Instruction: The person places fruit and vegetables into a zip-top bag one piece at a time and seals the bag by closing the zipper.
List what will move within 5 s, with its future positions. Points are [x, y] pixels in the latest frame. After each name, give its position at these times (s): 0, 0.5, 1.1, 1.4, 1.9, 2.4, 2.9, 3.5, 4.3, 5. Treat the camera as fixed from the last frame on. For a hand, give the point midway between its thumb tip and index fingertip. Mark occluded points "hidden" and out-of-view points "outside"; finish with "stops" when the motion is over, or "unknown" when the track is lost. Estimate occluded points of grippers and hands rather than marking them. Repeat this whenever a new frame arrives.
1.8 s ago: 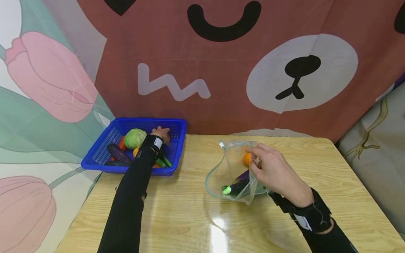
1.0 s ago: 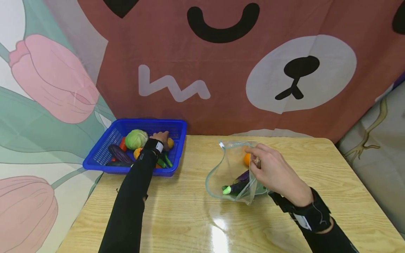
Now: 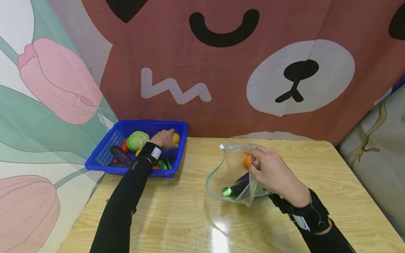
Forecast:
yellow potato: [175, 138] [184, 135] [207, 145] [221, 153] [241, 166] hidden hidden hidden [239, 168] [239, 168]
left hand: [178, 141] [189, 138] [215, 146] [230, 154] [246, 166] [247, 171] [248, 171] [246, 180] [191, 140] [155, 133]

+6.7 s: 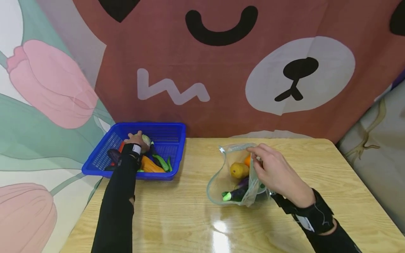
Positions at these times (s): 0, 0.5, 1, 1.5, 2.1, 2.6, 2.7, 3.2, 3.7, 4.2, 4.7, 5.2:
clear zip-top bag: [239, 175] [239, 175] [238, 175] [237, 175] [241, 175] [247, 178] [248, 179] [246, 177] [245, 180] [246, 178] stops
green cabbage: [143, 142] [147, 134] [159, 132] [184, 144] [216, 166] [236, 172] [238, 171] [252, 185] [260, 184] [257, 173] [255, 161] [255, 161]
left hand: [145, 140] [150, 133] [162, 132] [188, 145] [220, 167] [241, 177] [243, 177] [253, 182] [263, 179] [263, 171] [233, 163] [184, 138]
right hand: [251, 156] [251, 157] [249, 156] [250, 156] [251, 155] [254, 153] [254, 153] [254, 151] stops

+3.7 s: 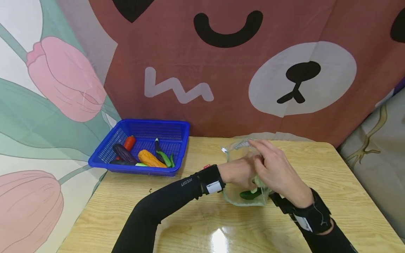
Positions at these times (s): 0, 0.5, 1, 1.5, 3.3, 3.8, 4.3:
green cabbage: [259, 181] [259, 170] [258, 154] stops
large dark purple eggplant: [125, 154] [125, 154] [125, 154] [125, 154] hidden [142, 137] [150, 119]
left hand: [263, 177] [263, 169] [234, 159] [188, 135] unknown

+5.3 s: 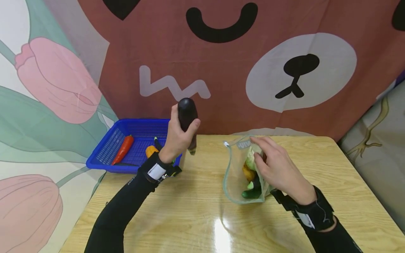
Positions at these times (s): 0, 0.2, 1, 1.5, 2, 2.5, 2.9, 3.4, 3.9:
large dark purple eggplant: [188, 122] [201, 131] [247, 169] [250, 175] [259, 184] [256, 192] stops
left hand: [196, 112] [207, 123] [254, 170] [257, 179] [269, 185] [261, 194] [245, 168] [195, 131] [168, 124]

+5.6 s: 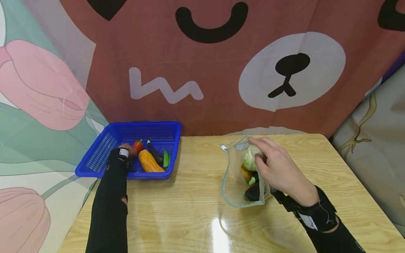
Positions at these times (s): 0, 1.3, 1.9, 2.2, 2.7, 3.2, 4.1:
red chili pepper: hidden [144, 116] [180, 126] [197, 140] [213, 158] [237, 170] [252, 186]

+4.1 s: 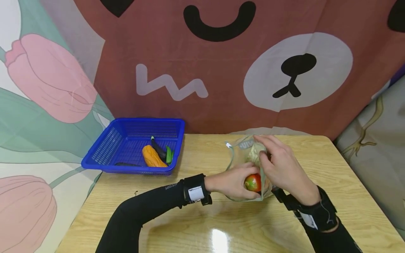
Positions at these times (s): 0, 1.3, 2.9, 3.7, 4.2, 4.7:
orange ridged squash: [152, 157] [152, 157] hidden [155, 156] [154, 140] [162, 130]
left hand: [263, 189] [229, 146] unknown

